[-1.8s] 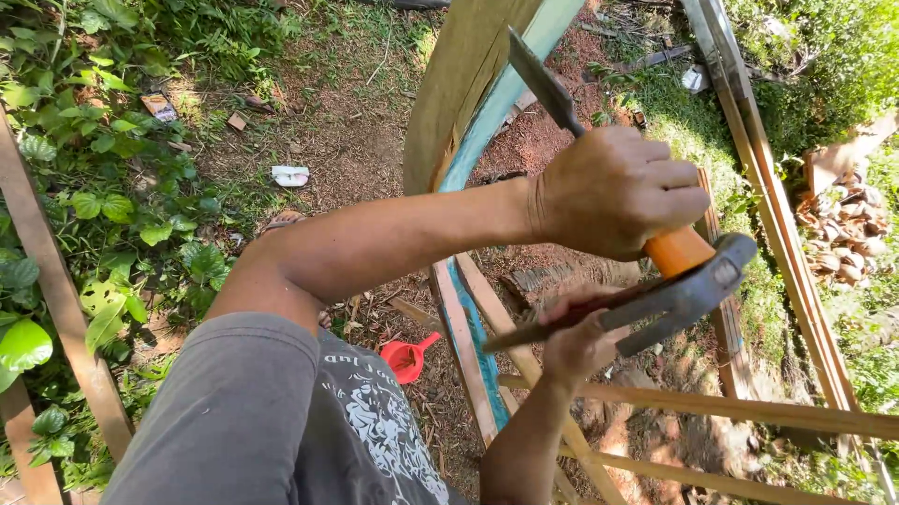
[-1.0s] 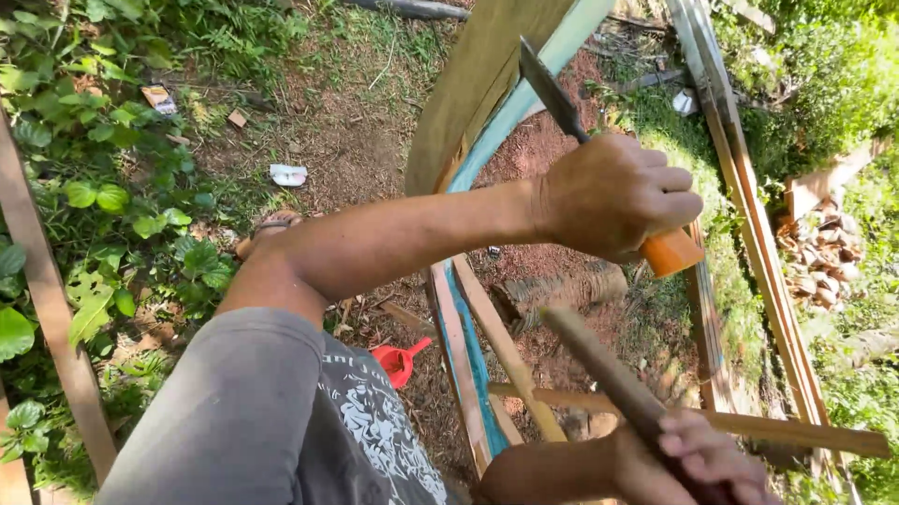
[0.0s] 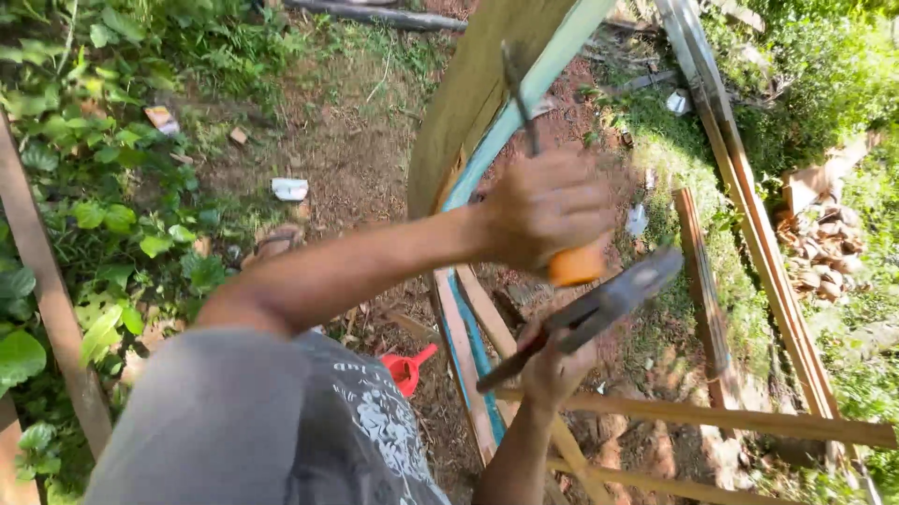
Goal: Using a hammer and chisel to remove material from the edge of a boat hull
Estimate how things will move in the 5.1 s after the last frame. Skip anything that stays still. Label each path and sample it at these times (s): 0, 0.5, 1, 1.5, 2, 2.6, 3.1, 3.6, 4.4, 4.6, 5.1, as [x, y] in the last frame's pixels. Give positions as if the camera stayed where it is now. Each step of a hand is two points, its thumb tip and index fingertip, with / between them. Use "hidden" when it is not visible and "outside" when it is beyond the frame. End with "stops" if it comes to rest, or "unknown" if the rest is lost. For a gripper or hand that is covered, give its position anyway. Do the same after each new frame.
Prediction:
orange-handled chisel: [534, 147] [561, 252] [555, 198] [553, 182] [545, 179] [473, 201] [567, 175] [559, 164] [553, 151] [551, 148] [546, 225]
claw hammer: [576, 324] [543, 402] [560, 408] [571, 421] [552, 331] [622, 465] [618, 432] [648, 444] [642, 423] [564, 316] [512, 402]
left hand: [610, 237]/[591, 235] [614, 353]/[588, 346] [645, 281]/[606, 270] [625, 260]/[601, 262] [599, 261]/[598, 253] [474, 281]/[452, 272] [649, 245]/[626, 256] [643, 245]/[624, 245] [622, 219]/[617, 228] [617, 223]/[606, 228] [594, 326]/[575, 330]
right hand: [564, 315]/[531, 328] [554, 404]/[531, 389] [568, 415]/[541, 400] [576, 432]/[546, 417] [547, 339]/[521, 326] [620, 497]/[603, 432] [628, 458]/[591, 409] [636, 466]/[605, 401] [633, 436]/[591, 376] [564, 324]/[523, 315] [530, 395]/[515, 383]

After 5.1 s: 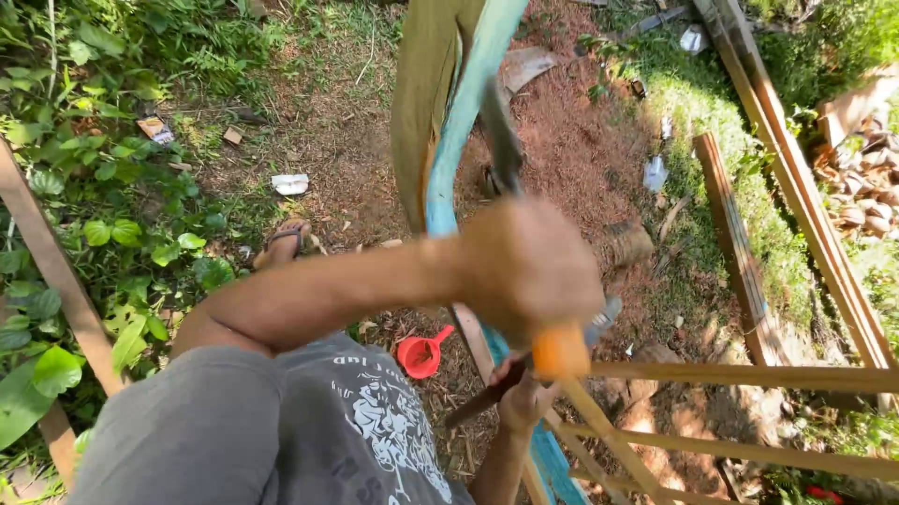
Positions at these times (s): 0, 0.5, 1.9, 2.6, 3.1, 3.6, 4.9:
orange-handled chisel: [515, 194] [525, 157] [458, 133] [497, 174] [495, 173] [492, 165] [485, 187]
claw hammer: [520, 379] [607, 390] [515, 331] [597, 398] [590, 427] [502, 317] [611, 440]
left hand: [578, 298]/[558, 305] [604, 240]/[588, 241] [525, 228]/[487, 222] [588, 252]/[563, 242] [569, 245]/[549, 241] [565, 229]/[550, 229] [546, 254]/[535, 252]
right hand: [536, 370]/[522, 359] [608, 410]/[570, 384] [500, 339]/[473, 349] [586, 426]/[549, 387] [594, 458]/[558, 387] [512, 298]/[481, 309] [605, 468]/[565, 417]

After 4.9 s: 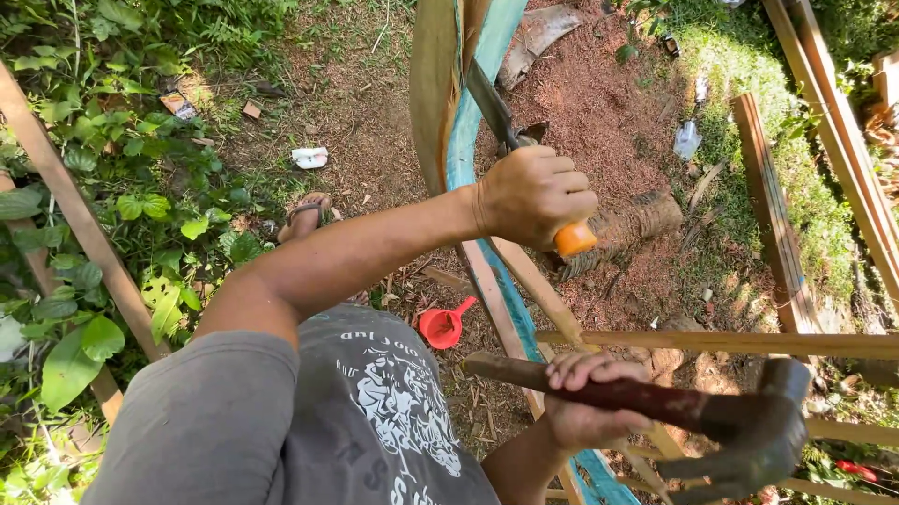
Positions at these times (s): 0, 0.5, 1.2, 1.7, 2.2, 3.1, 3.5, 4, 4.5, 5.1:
orange-handled chisel: [514, 143] [509, 146] [497, 128] [450, 186] [369, 171] hidden hidden [396, 106] [515, 247] [513, 170]
claw hammer: [646, 400] [604, 420] [523, 272] [534, 329] [487, 322] [423, 231] [422, 236] [415, 266] [455, 329] [474, 346]
left hand: [579, 212]/[566, 210] [569, 216]/[558, 215] [560, 196]/[537, 199] [516, 260]/[492, 250] [393, 168]/[388, 166] [401, 68]/[397, 53] [405, 89]/[404, 71] [419, 140]/[417, 121] [547, 242]/[540, 237] [565, 233]/[557, 232]
right hand: [640, 426]/[597, 377] [631, 496]/[615, 415] [517, 280]/[482, 288] [536, 334]/[504, 325] [467, 328]/[473, 341] [416, 222]/[402, 260] [416, 225]/[399, 259] [409, 261]/[395, 293] [440, 322]/[439, 341] [469, 333]/[464, 349]

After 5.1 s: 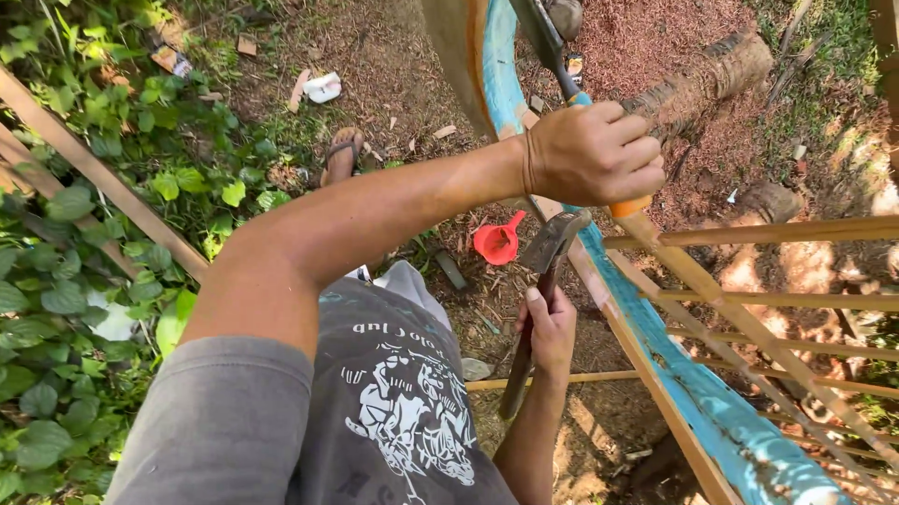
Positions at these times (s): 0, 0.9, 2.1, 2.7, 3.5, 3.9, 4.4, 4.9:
orange-handled chisel: [570, 90] [573, 72] [560, 93] [568, 88] [562, 87] [562, 74] [579, 82] [565, 71]
claw hammer: [539, 302] [631, 321] [620, 312] [632, 315] [550, 249] [544, 252] [547, 296] [554, 298]
left hand: [656, 173]/[642, 170] [685, 145]/[661, 155] [647, 175]/[622, 176] [656, 155]/[633, 167] [653, 163]/[621, 167] [650, 156]/[621, 151] [672, 176]/[656, 175] [646, 152]/[620, 159]
right hand: [532, 288]/[528, 306] [641, 337]/[588, 321] [631, 325]/[579, 309] [641, 333]/[586, 312] [542, 262]/[515, 243] [549, 260]/[517, 252] [571, 298]/[528, 290] [575, 303]/[541, 293]

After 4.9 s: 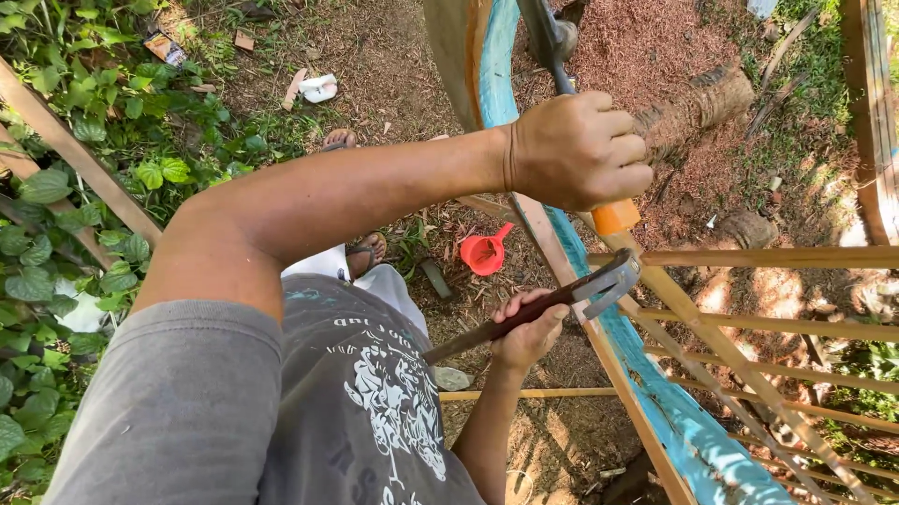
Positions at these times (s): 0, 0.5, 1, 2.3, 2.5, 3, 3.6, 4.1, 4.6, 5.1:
orange-handled chisel: [565, 87] [563, 83] [581, 78] [574, 73] [573, 64] [569, 59] [570, 40] [567, 108] [592, 54] [582, 44]
claw hammer: [541, 307] [564, 308] [593, 312] [568, 275] [590, 293] [618, 335] [554, 251] [525, 312] [557, 313] [555, 322]
left hand: [638, 169]/[613, 174] [635, 182]/[616, 181] [670, 158]/[645, 169] [653, 161]/[633, 168] [662, 145]/[639, 156] [654, 137]/[631, 156] [655, 145]/[650, 131] [647, 277]/[614, 250] [670, 172]/[659, 167] [676, 167]/[666, 162]
right hand: [561, 313]/[529, 301] [579, 322]/[537, 301] [598, 336]/[553, 305] [554, 273]/[526, 259] [583, 312]/[551, 279] [619, 366]/[592, 316] [569, 253]/[519, 255] [574, 310]/[525, 297] [593, 314]/[542, 304] [593, 320]/[544, 313]

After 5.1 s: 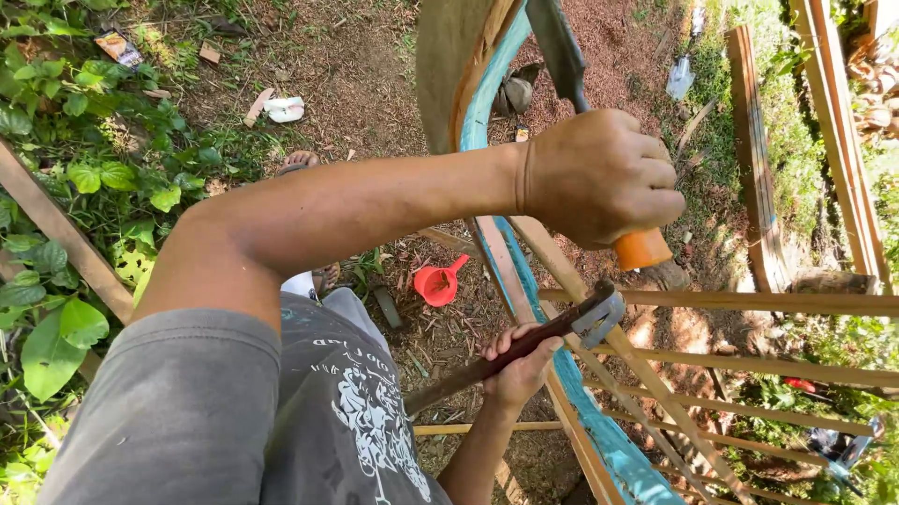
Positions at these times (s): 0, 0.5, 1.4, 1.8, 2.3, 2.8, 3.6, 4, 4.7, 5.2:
orange-handled chisel: [582, 107] [577, 118] [578, 96] [521, 96] [593, 102] [599, 108] [604, 94] [602, 99] [615, 77] [529, 134]
claw hammer: [527, 344] [610, 395] [592, 361] [524, 318] [518, 334] [520, 333] [536, 344] [633, 398] [598, 287] [573, 312]
left hand: [650, 210]/[643, 205] [642, 219]/[617, 216] [646, 186]/[631, 189] [567, 211]/[540, 195] [668, 220]/[653, 209] [662, 225]/[648, 218] [685, 197]/[652, 215] [679, 210]/[652, 215] [697, 181]/[679, 186] [584, 249]/[573, 236]
right hand: [561, 342]/[516, 335] [615, 433]/[584, 367] [613, 400]/[580, 335] [532, 315]/[485, 321] [543, 331]/[504, 327] [544, 328]/[506, 325] [555, 343]/[521, 337] [619, 424]/[584, 355] [611, 302]/[557, 273] [585, 318]/[543, 300]

